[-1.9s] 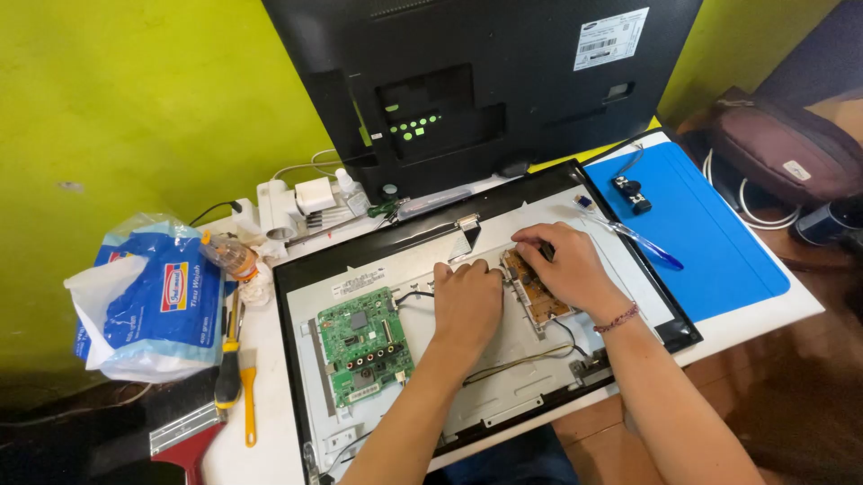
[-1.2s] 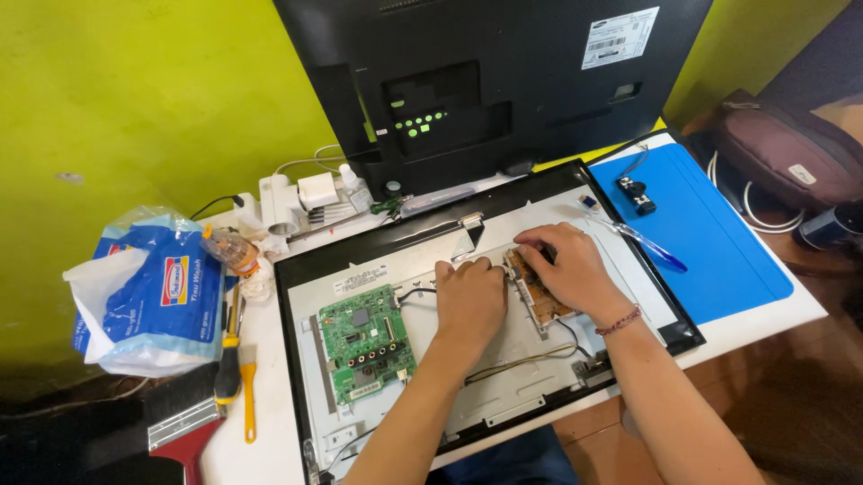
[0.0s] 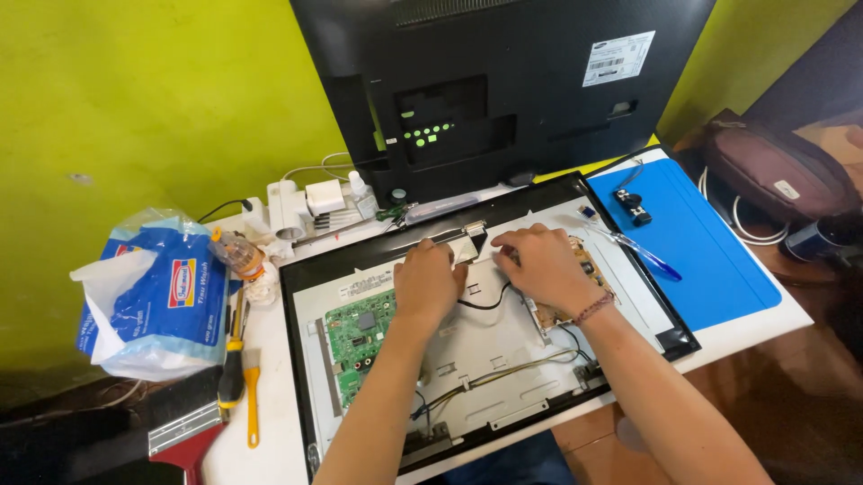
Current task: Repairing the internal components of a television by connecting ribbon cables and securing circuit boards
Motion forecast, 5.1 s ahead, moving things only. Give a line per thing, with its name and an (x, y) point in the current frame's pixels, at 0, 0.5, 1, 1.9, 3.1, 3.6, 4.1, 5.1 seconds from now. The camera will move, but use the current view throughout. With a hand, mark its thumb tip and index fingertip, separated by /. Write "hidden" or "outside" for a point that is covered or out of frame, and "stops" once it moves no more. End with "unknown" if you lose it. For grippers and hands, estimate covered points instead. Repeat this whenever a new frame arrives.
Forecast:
black flat ribbon cable with blue tab: (465, 251) (457, 256) (458, 261) (458, 245) (425, 277) (421, 302) (429, 273) (452, 308)
left hand: (458, 267)/(451, 266) (449, 277)/(437, 273) (449, 272)/(442, 269) (449, 236)/(454, 235) (381, 291)/(383, 278) (405, 296)/(406, 284) (376, 255)/(375, 247) (419, 289)/(424, 289)
right hand: (500, 260)/(494, 249) (488, 251)/(478, 243) (472, 250)/(482, 250) (476, 223)/(467, 215) (457, 250)/(454, 237) (446, 285)/(438, 265) (477, 285)/(474, 256) (486, 277)/(484, 273)

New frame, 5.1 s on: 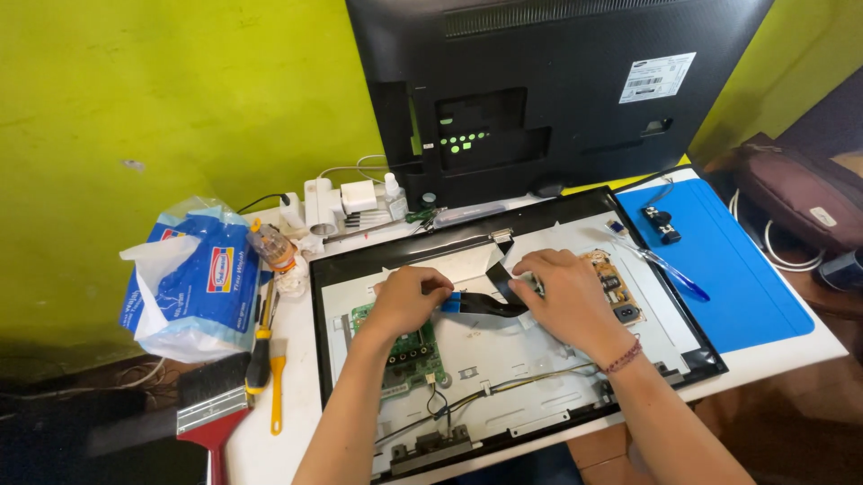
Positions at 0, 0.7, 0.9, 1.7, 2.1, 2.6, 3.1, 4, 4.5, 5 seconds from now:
black flat ribbon cable with blue tab: (491, 306) (495, 289) (494, 285) (475, 315) stops
left hand: (447, 290)/(452, 290) (403, 323)/(403, 326) (408, 345)/(400, 332) (426, 365)/(414, 332) stops
right hand: (515, 282)/(513, 279) (462, 339)/(448, 325) (460, 329)/(446, 320) (457, 331)/(439, 328) stops

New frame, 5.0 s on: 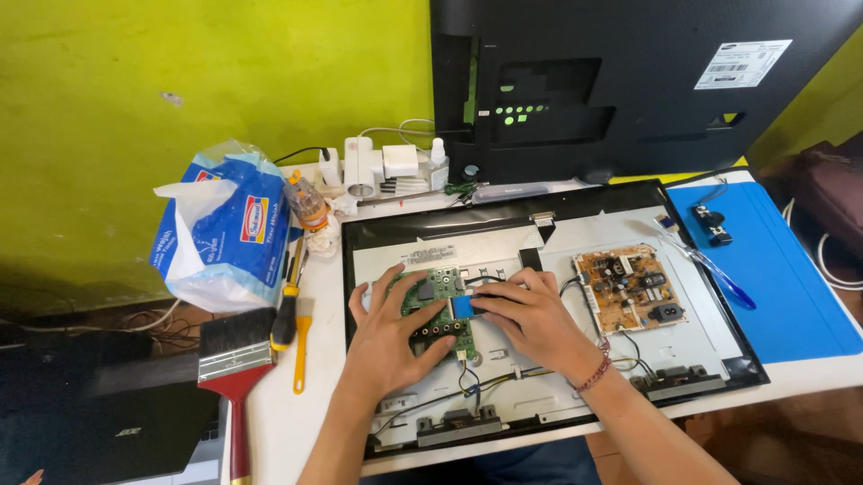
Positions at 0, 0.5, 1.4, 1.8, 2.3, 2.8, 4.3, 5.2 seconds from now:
black flat ribbon cable with blue tab: (502, 296) (504, 294) (500, 290) (491, 289) (479, 310) stops
small black button board with wire: (711, 224) (711, 224) (711, 224) (711, 224) (711, 224) (711, 224) (716, 220) (439, 321)
left hand: (454, 340)/(445, 307) (462, 350)/(459, 302) (444, 332)/(435, 280) (400, 310)/(404, 273) (367, 294)/(368, 279) (358, 280)/(365, 273) (633, 311)/(637, 291) (378, 323)/(398, 318)
right hand: (484, 310)/(472, 304) (483, 314)/(469, 302) (483, 317)/(471, 303) (488, 310)/(482, 299) (500, 299)/(490, 293) (599, 249)/(590, 236) (718, 232)/(724, 216) (450, 323)/(432, 308)

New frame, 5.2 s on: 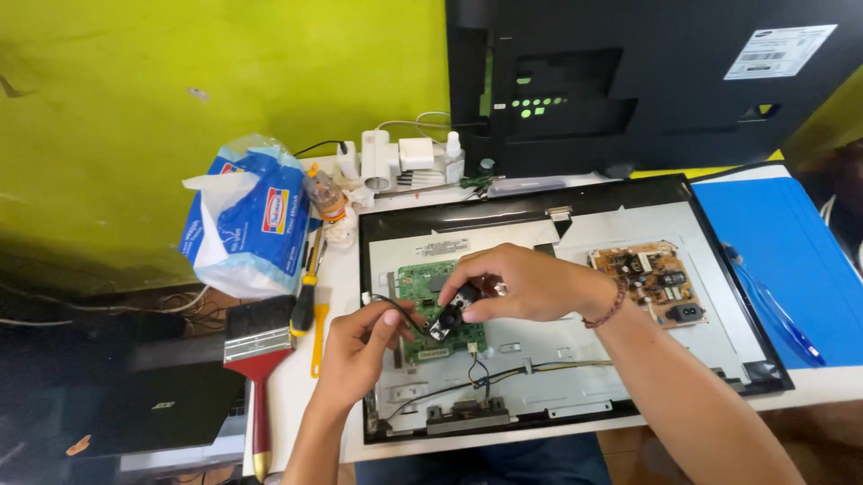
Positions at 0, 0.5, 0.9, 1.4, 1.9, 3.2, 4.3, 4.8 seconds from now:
small black button board with wire: (452, 313) (388, 350) (387, 359) (385, 373) (381, 364) (409, 323) (420, 290) (408, 298)
left hand: (394, 312)/(413, 309) (351, 318)/(366, 315) (372, 289)/(386, 285) (397, 301)/(409, 299) (379, 290)/(392, 286) (381, 331)/(376, 361) (392, 320)/(398, 285) (399, 313)/(397, 283)
right hand: (463, 315)/(446, 300) (416, 362)/(402, 342) (415, 375)/(410, 368) (403, 377)/(399, 356) (394, 383)/(387, 339) (437, 302)/(422, 290) (428, 298)/(428, 284) (429, 319)/(427, 308)

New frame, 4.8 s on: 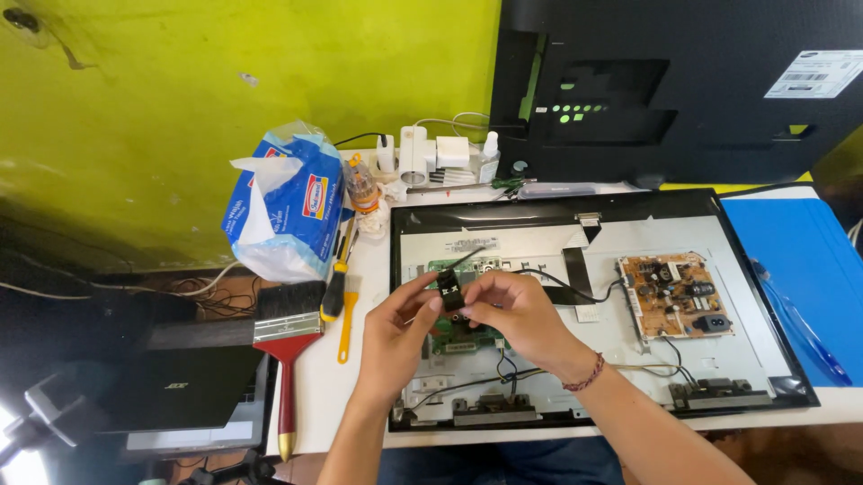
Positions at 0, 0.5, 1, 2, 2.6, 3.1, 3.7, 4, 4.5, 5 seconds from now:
small black button board with wire: (449, 288) (441, 297) (453, 307) (450, 330) (459, 316) (452, 325) (419, 372) (417, 370) (428, 389) (431, 403)
left hand: (438, 303)/(436, 274) (434, 320)/(431, 288) (450, 339)/(434, 280) (452, 362)/(446, 294) (452, 341)/(442, 282) (434, 317)/(435, 294) (413, 349)/(417, 340) (409, 346)/(411, 337) (422, 368)/(423, 360) (427, 381)/(432, 367)
right hand: (465, 311)/(463, 300) (446, 338)/(445, 304) (455, 340)/(445, 283) (459, 361)/(439, 310) (464, 322)/(444, 298) (453, 326)/(449, 316) (463, 313)/(458, 309) (457, 324)/(451, 324) (445, 359)/(441, 345) (442, 370)/(442, 361)

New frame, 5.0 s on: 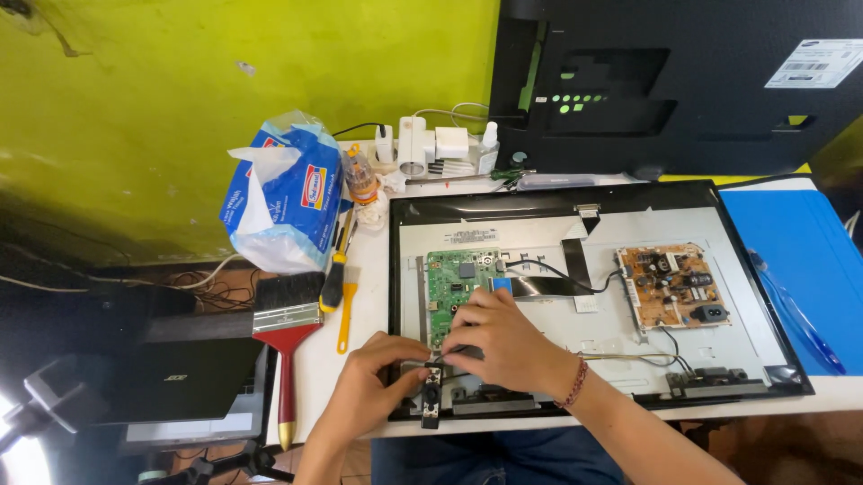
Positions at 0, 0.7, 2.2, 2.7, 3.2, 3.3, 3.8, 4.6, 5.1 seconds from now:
left hand: (428, 373)/(433, 359) (432, 434)/(427, 362) (435, 430)/(430, 359) (432, 429)/(431, 361) (439, 430)/(431, 358) (439, 431)/(432, 357) (436, 433)/(428, 361) (426, 417)/(426, 349) (448, 350)/(444, 345)
right hand: (442, 362)/(443, 353) (435, 368)/(434, 358) (436, 368)/(443, 365) (437, 369)/(444, 362) (437, 370)/(442, 362) (433, 358)/(442, 365) (427, 367)/(442, 362) (484, 313)/(473, 316) (504, 330)/(494, 317)

